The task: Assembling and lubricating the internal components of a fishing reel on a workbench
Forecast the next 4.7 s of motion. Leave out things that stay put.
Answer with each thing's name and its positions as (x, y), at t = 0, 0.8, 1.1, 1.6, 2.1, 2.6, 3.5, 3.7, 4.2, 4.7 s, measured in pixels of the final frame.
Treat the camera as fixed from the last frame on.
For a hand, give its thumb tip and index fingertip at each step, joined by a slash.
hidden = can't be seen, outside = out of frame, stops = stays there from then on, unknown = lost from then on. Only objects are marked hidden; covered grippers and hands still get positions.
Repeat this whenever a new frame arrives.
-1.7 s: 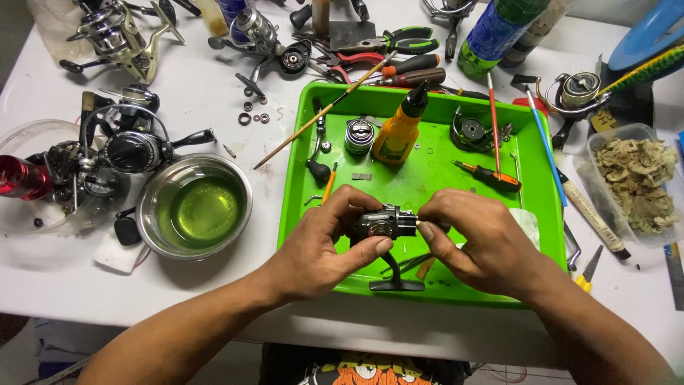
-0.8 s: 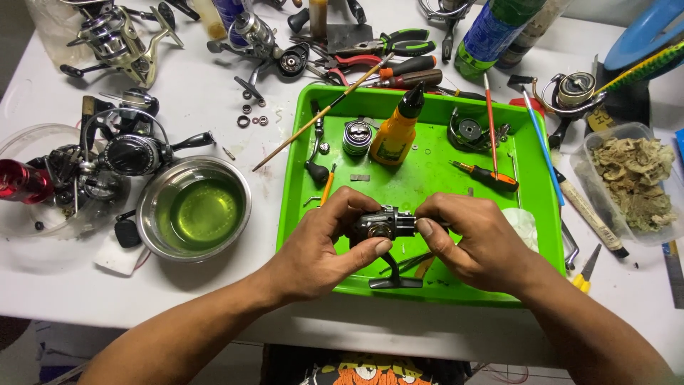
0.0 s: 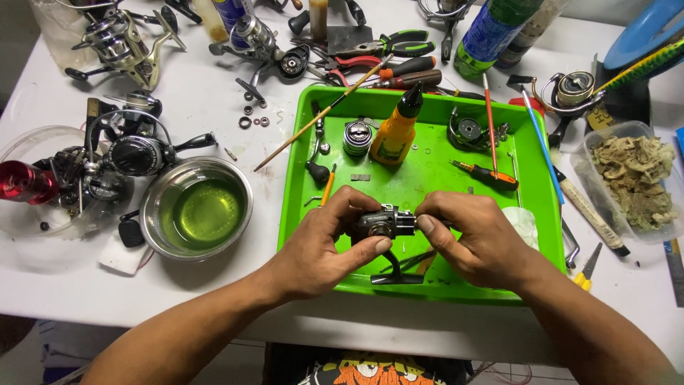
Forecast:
dark fishing reel body: (379, 226) (378, 227) (379, 225) (377, 222) (379, 220) (380, 224) (368, 193) (361, 191) (363, 207) (370, 217)
left hand: (385, 244)/(377, 218) (383, 244)/(377, 217) (383, 242)/(378, 216) (382, 239)/(375, 213) (385, 235)/(371, 220) (387, 238)/(374, 220) (370, 215)/(366, 176) (366, 218)/(359, 175) (376, 225)/(373, 185) (380, 243)/(375, 203)
right hand: (422, 221)/(420, 226) (420, 219)/(408, 226) (418, 215)/(411, 228) (416, 212)/(409, 224) (414, 212)/(417, 223) (415, 216)/(419, 225) (433, 201)/(424, 167) (421, 207)/(420, 170) (431, 209)/(431, 186) (440, 203)/(441, 163)

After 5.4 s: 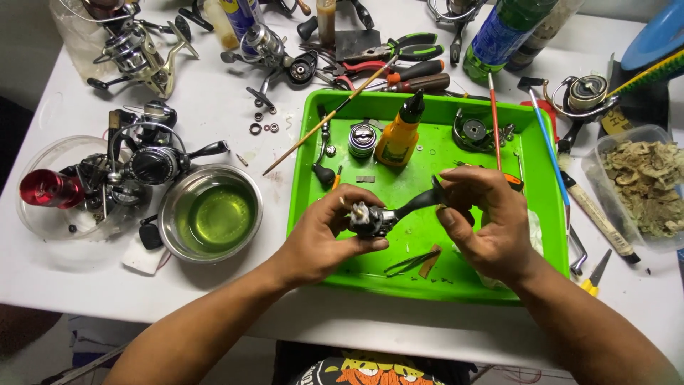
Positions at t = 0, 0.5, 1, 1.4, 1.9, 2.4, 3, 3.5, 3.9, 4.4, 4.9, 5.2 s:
dark fishing reel body: (373, 221) (376, 232) (381, 229) (380, 227) (376, 231) (377, 217) (373, 213) (368, 202) (370, 204) (371, 206) (345, 185) (336, 178)
metal tweezers: (413, 261) (413, 261) (413, 261) (413, 261) (413, 261) (413, 261) (413, 261) (404, 255) (402, 244) stops
tiny dark screw: (446, 281) (446, 281) (446, 281) (446, 281) (446, 281) (446, 281) (446, 281) (441, 274) (438, 268) (433, 261) (385, 203) (383, 189)
left hand: (386, 245)/(381, 204) (376, 237)/(379, 209) (389, 255)/(390, 216) (389, 254)/(390, 213) (378, 241)/(382, 231) (360, 204)/(385, 218) (358, 207)/(381, 189) (354, 203)/(372, 182) (355, 209)/(372, 183) (357, 210)/(376, 185) (325, 188)/(344, 161) (312, 182)/(333, 153)
right hand: (441, 209)/(445, 174) (435, 209)/(448, 179) (442, 212)/(452, 166) (437, 217)/(445, 162) (418, 214)/(414, 167) (417, 203)/(411, 174) (427, 208)/(454, 144) (423, 254)/(431, 246) (459, 274)/(467, 262) (443, 275)/(447, 271) (394, 214)/(397, 205) (391, 200)/(394, 189)

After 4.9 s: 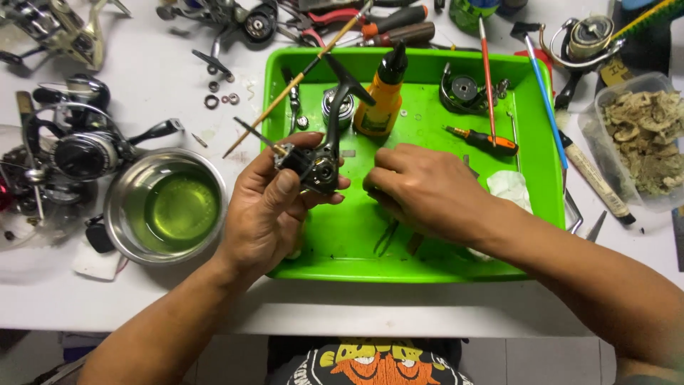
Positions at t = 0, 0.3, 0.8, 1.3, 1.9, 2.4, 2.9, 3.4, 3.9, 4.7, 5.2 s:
dark fishing reel body: (318, 169) (306, 162) (309, 164) (313, 165) (309, 165) (316, 169) stops
tiny dark screw: (367, 187) (365, 170) stops
tiny dark screw: hidden hidden hidden (396, 257) (372, 169) stops
tiny dark screw: hidden hidden hidden hidden hidden hidden (413, 254) (387, 168) stops
left hand: (292, 177)/(315, 139) (275, 172)/(301, 131) (281, 174)/(306, 133) (286, 173)/(310, 134) (283, 175)/(308, 133) (290, 178)/(313, 137) (295, 180)/(316, 138) (292, 180)/(315, 136) (293, 183)/(316, 139) stops
right hand: (378, 194)/(381, 183) (375, 178)/(377, 165) (417, 223)/(407, 207) (397, 260)/(424, 256) (395, 171)/(391, 169) (451, 230)/(439, 211) (421, 260)/(425, 254) (400, 171)/(401, 162) (446, 227)/(435, 213) (416, 209)/(419, 198) (395, 157)/(397, 149)

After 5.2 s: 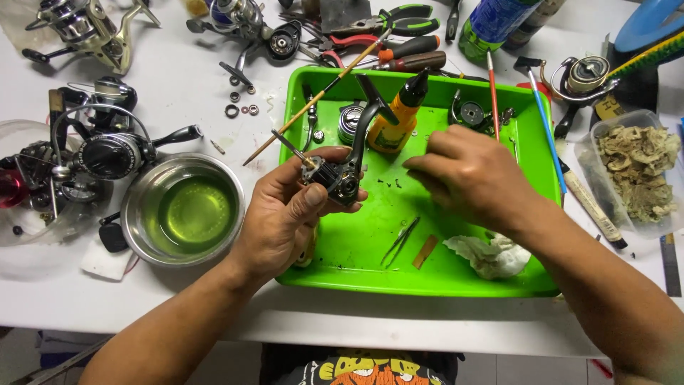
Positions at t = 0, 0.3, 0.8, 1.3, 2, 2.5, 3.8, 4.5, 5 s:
dark fishing reel body: (340, 182) (341, 179) (342, 176) (338, 175) (340, 176) (348, 184) (368, 200) stops
tiny dark screw: (382, 182) (382, 182) (382, 182) (383, 180) (403, 234) (423, 219) (454, 211) (405, 187) (391, 213)
left hand: (321, 193)/(342, 155) (324, 186)/(343, 151) (320, 175)/(343, 150) (314, 169)/(341, 143) (317, 169)/(344, 144) (325, 180)/(353, 154) (351, 210)/(370, 172) (350, 200)/(369, 162) (358, 221)/(373, 175)
right hand: (408, 174)/(410, 166) (434, 173)/(436, 158) (434, 176)/(439, 163) (389, 186)/(394, 177) (405, 233)/(401, 225) (425, 219)/(428, 213) (442, 206)/(449, 195) (407, 180)/(403, 174) (391, 208)/(403, 199)

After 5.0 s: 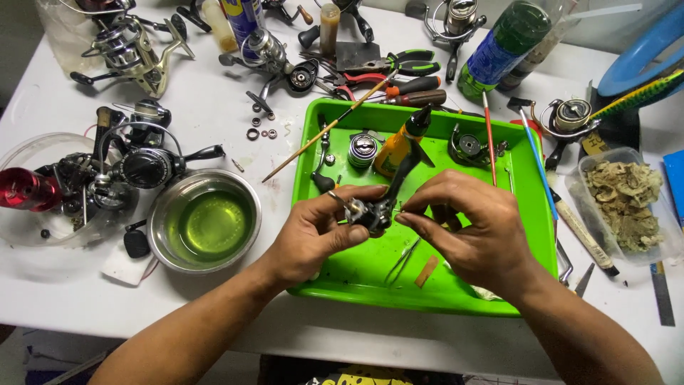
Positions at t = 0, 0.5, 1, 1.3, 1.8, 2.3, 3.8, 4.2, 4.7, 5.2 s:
dark fishing reel body: (372, 214) (376, 212) (376, 212) (376, 211) (376, 210) (375, 210) (370, 206) (371, 211) (358, 202) (358, 204)
tiny dark screw: (399, 215) (385, 228) (381, 230) (381, 230) (380, 228) (380, 225) (375, 220) hidden hidden hidden
left hand: (366, 232)/(380, 192) (369, 226)/(384, 192) (372, 229)/(386, 195) (373, 231)/(385, 198) (370, 226)/(384, 197) (370, 227)/(381, 197) (363, 218)/(375, 194) (357, 218)/(375, 193) (341, 192)/(364, 176) (341, 192)/(367, 174)
right hand: (396, 220)/(407, 213) (386, 233)/(396, 224) (382, 233)/(390, 225) (382, 233)/(391, 224) (385, 230)/(390, 222) (385, 227)/(390, 222) (386, 230)/(381, 217) (392, 235)/(393, 219) (438, 196)/(443, 190) (410, 206)/(400, 196)

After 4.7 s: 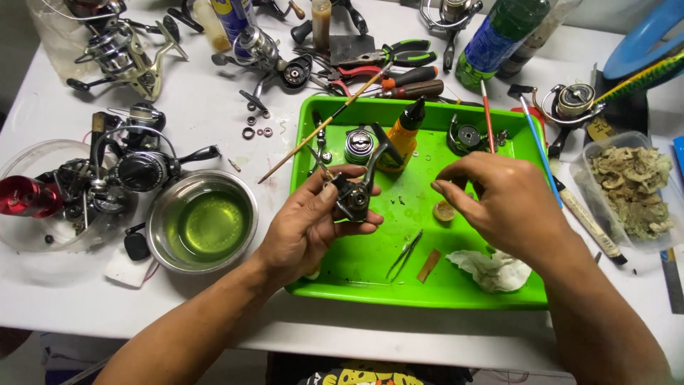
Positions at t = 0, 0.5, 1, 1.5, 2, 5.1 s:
dark fishing reel body: (353, 199) (352, 201) (353, 201) (363, 205) (366, 210) (357, 206)
tiny dark screw: (402, 200) (399, 196) (402, 193) (397, 202) (387, 203) hidden
left hand: (335, 189)/(359, 172) (334, 189)/(361, 170) (335, 191)/(362, 169) (350, 214)/(371, 174) (357, 224)/(378, 183) (338, 199)/(367, 164)
right hand: (436, 189)/(441, 183) (410, 200)/(399, 191) (406, 198)/(402, 187) (397, 207)/(402, 201) (385, 205)/(394, 196) unknown

